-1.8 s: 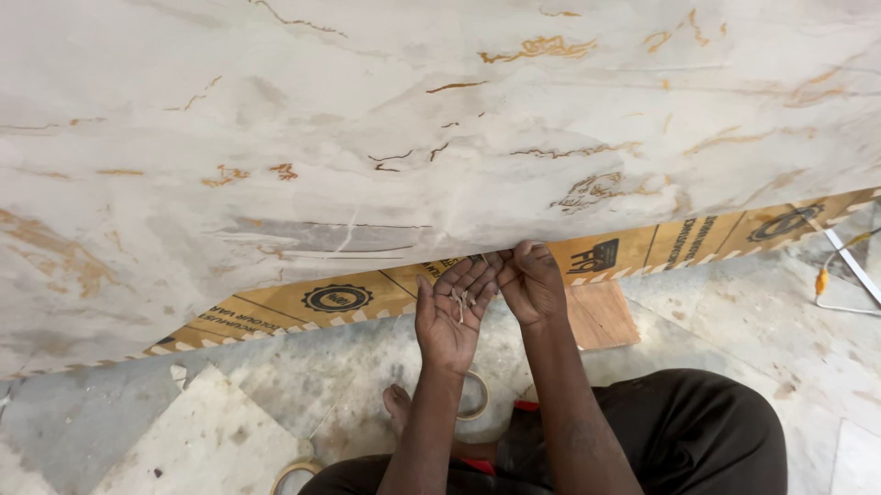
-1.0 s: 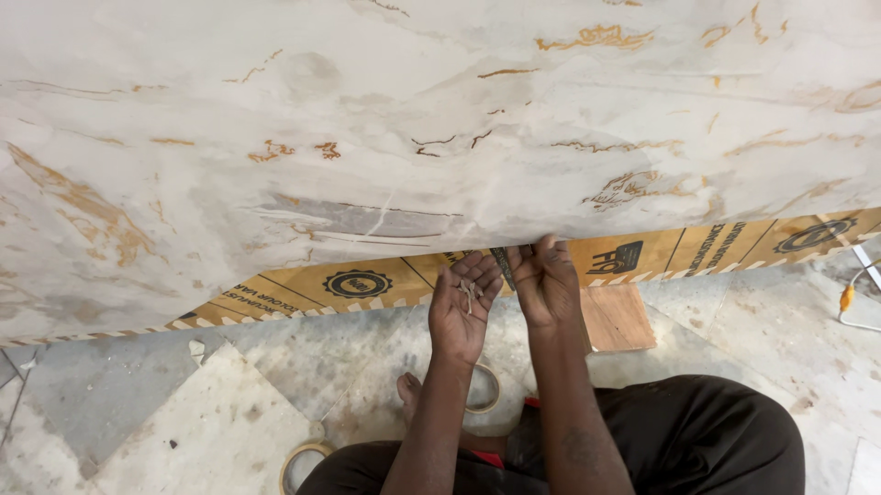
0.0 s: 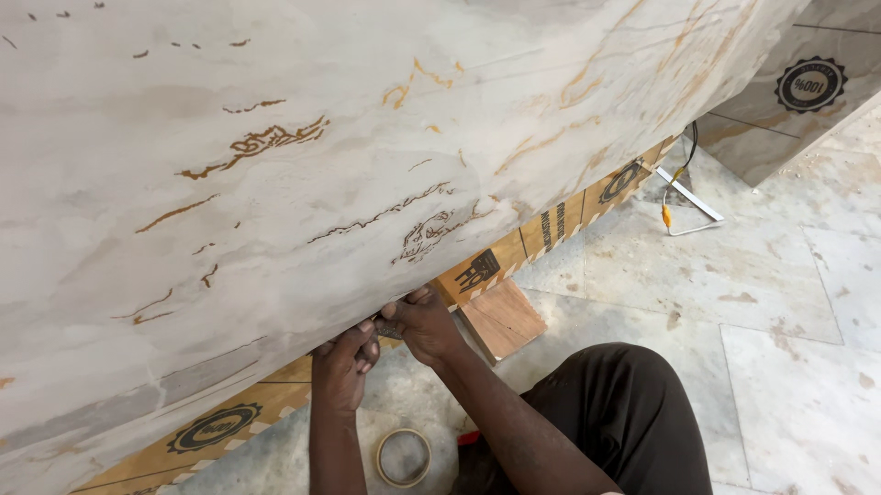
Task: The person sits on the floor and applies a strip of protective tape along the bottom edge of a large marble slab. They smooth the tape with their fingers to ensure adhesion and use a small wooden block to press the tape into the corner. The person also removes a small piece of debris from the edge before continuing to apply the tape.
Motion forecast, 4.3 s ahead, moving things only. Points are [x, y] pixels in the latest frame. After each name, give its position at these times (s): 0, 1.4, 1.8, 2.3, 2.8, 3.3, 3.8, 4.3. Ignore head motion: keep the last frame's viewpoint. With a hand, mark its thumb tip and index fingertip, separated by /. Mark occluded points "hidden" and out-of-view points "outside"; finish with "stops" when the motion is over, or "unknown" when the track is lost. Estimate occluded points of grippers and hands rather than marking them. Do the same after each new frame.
left hand: [363, 322]/[363, 323] [375, 310]/[383, 310] [376, 308]/[380, 305] [361, 310]/[367, 304] [365, 305]/[366, 302] [377, 326]/[382, 323] [387, 369]/[392, 369] [340, 426]/[367, 384]
right hand: [385, 303]/[381, 289] [400, 296]/[390, 293] [397, 298]/[385, 293] [381, 302]/[376, 298] [382, 301]/[376, 299] [409, 312]/[407, 302] [396, 387]/[399, 375] [339, 429]/[324, 387]

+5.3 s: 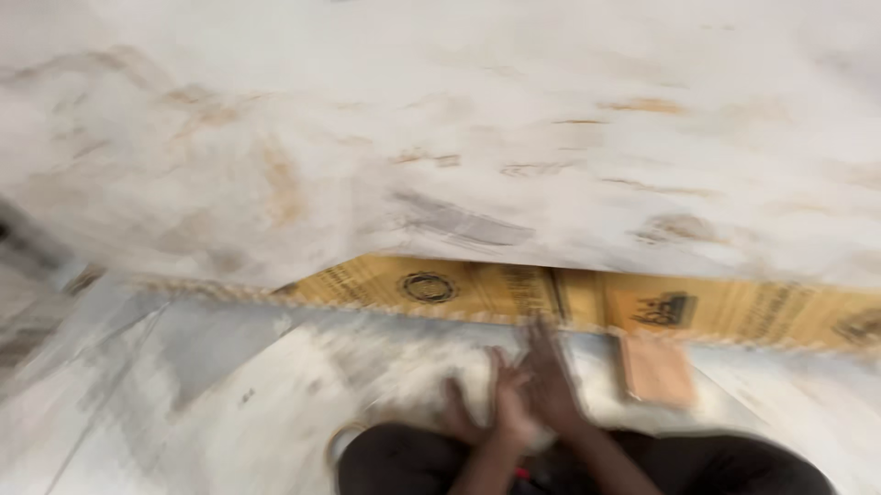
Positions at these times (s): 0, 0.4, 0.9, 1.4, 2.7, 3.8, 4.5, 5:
cream masking tape roll: hidden hidden hidden hidden hidden [548, 369] [735, 401] [665, 388]
left hand: [514, 361]/[535, 343] [520, 352]/[580, 346] [550, 357]/[588, 335] [540, 358]/[562, 368] [531, 352]/[539, 359] [549, 370]/[537, 347] [700, 352]/[702, 351] [650, 365]/[640, 350]
right hand: [522, 374]/[533, 326] [569, 363]/[590, 317] [549, 381]/[564, 339] [580, 408]/[582, 387] [646, 435]/[641, 426] outside [741, 398]/[729, 373] [780, 383]/[754, 366]

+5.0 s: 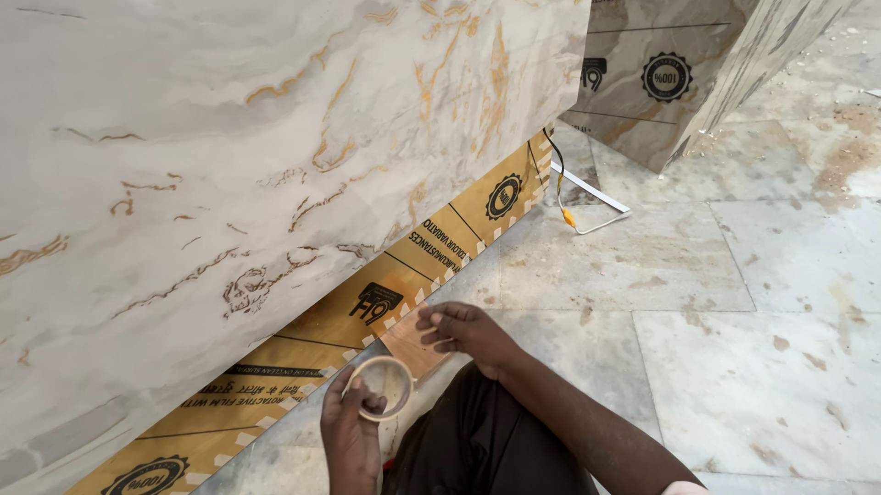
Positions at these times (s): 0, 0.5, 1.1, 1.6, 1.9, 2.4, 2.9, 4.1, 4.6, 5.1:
cream masking tape roll: [380, 388] [363, 419] [392, 372] [382, 398] [387, 391] [394, 391] [400, 373] [286, 450] outside outside
left hand: [357, 382]/[354, 368] [359, 399]/[356, 383] [399, 367]/[401, 358] [388, 389]/[388, 381] [395, 387]/[397, 379] [403, 377]/[404, 372] [408, 370]/[411, 363] [287, 456]/[266, 433] outside/[269, 484] [272, 488]/[278, 466]
right hand: [434, 317]/[421, 314] [507, 213]/[522, 179] [522, 203]/[528, 168] [513, 217]/[514, 188] [507, 221]/[516, 189] [511, 230]/[517, 190] [513, 224]/[517, 187] [312, 477]/[309, 461] [387, 317]/[393, 303] [417, 293]/[440, 272]

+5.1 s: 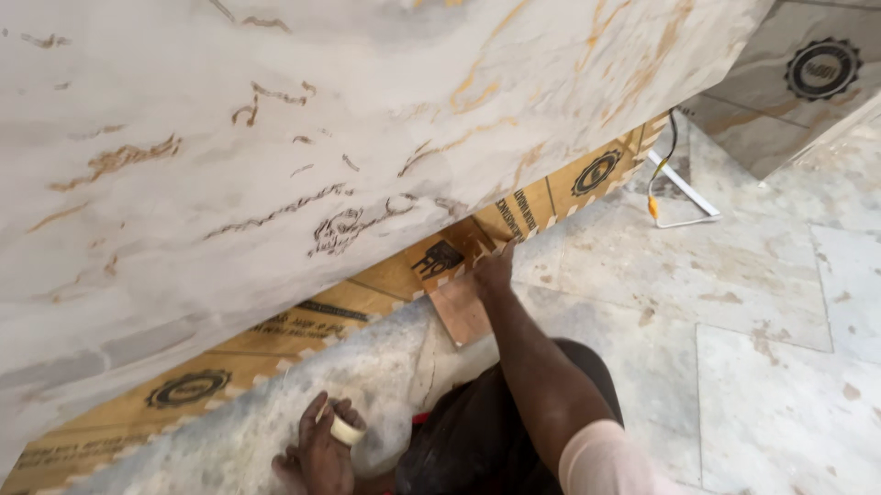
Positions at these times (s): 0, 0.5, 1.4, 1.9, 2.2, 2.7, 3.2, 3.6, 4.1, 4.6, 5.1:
cream masking tape roll: [343, 428] [357, 419] [350, 419] [292, 480] outside [231, 476] [303, 408] [223, 393] [304, 404] [272, 361] [265, 352]
left hand: [318, 415]/[325, 394] [347, 400]/[343, 387] [354, 404]/[340, 382] [269, 485]/[275, 445] outside [196, 463]/[195, 420] [119, 469]/[142, 432] [162, 444]/[156, 414] [291, 378]/[303, 387] [238, 355]/[228, 340] [167, 366]/[213, 305]
right hand: [485, 256]/[511, 239] [522, 241]/[551, 225] [539, 223]/[540, 211] [420, 239]/[376, 242] [295, 321]/[293, 330] outside/[230, 477] [263, 401]/[287, 407] [233, 419]/[228, 373] [373, 328]/[376, 313] [442, 219]/[421, 220] [442, 208]/[433, 218]

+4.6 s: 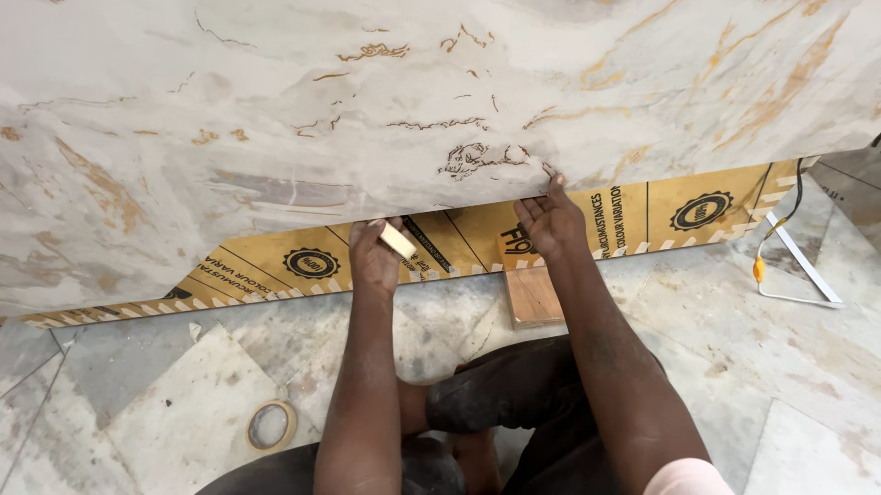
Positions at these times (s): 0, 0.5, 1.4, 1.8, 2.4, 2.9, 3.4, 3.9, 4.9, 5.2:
cream masking tape roll: [396, 242] [396, 232] [397, 231] [397, 230] [391, 228] [460, 244] [508, 229] [534, 223] stops
left hand: [380, 225]/[373, 217] [342, 208]/[373, 190] [342, 208]/[373, 188] [342, 208]/[369, 188] [335, 206]/[358, 188] [444, 223]/[451, 214] [540, 207]/[539, 195] [539, 196]/[531, 180] [544, 191]/[537, 184] [539, 194]/[539, 200]
right hand: [559, 178]/[539, 181] [561, 174]/[548, 185] [572, 188]/[552, 175] [568, 189]/[550, 179] [561, 184]/[536, 178] [572, 184]/[562, 170] [565, 190]/[555, 182] [577, 189]/[578, 171] [573, 187]/[572, 173] [567, 193]/[568, 176]

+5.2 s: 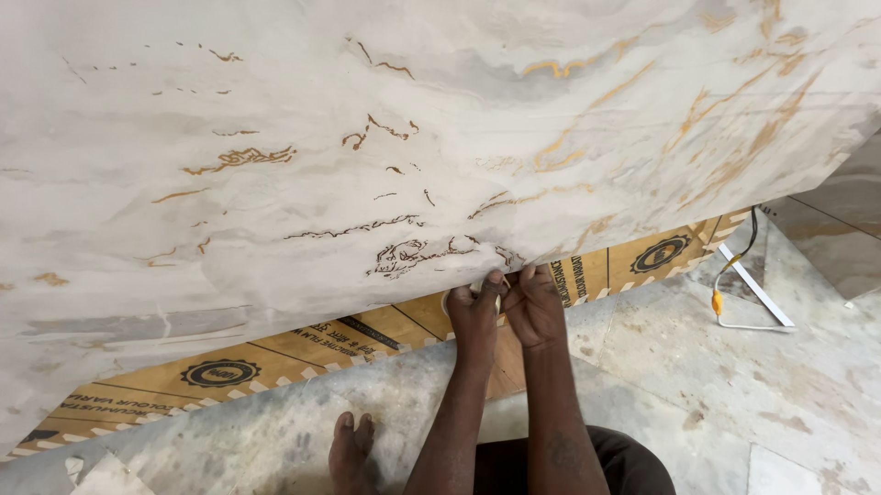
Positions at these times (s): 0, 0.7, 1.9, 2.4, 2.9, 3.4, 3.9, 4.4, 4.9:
cream masking tape roll: [496, 298] [496, 307] [493, 298] [493, 307] [493, 305] [485, 300] [479, 306] [486, 315] [444, 335]
left hand: [495, 272]/[495, 275] [498, 275]/[487, 257] [497, 269]/[493, 266] [497, 283]/[483, 258] [490, 271]/[488, 265] [487, 274]/[484, 265] [484, 281]/[486, 281] [492, 295]/[493, 293] [462, 319]/[464, 316]
right hand: [526, 269]/[524, 245] [528, 263]/[521, 248] [511, 267]/[513, 244] [513, 266]/[513, 252] [514, 269]/[512, 253] [503, 271]/[506, 247] [495, 269]/[494, 263] [509, 283]/[505, 276] [478, 285]/[472, 282]

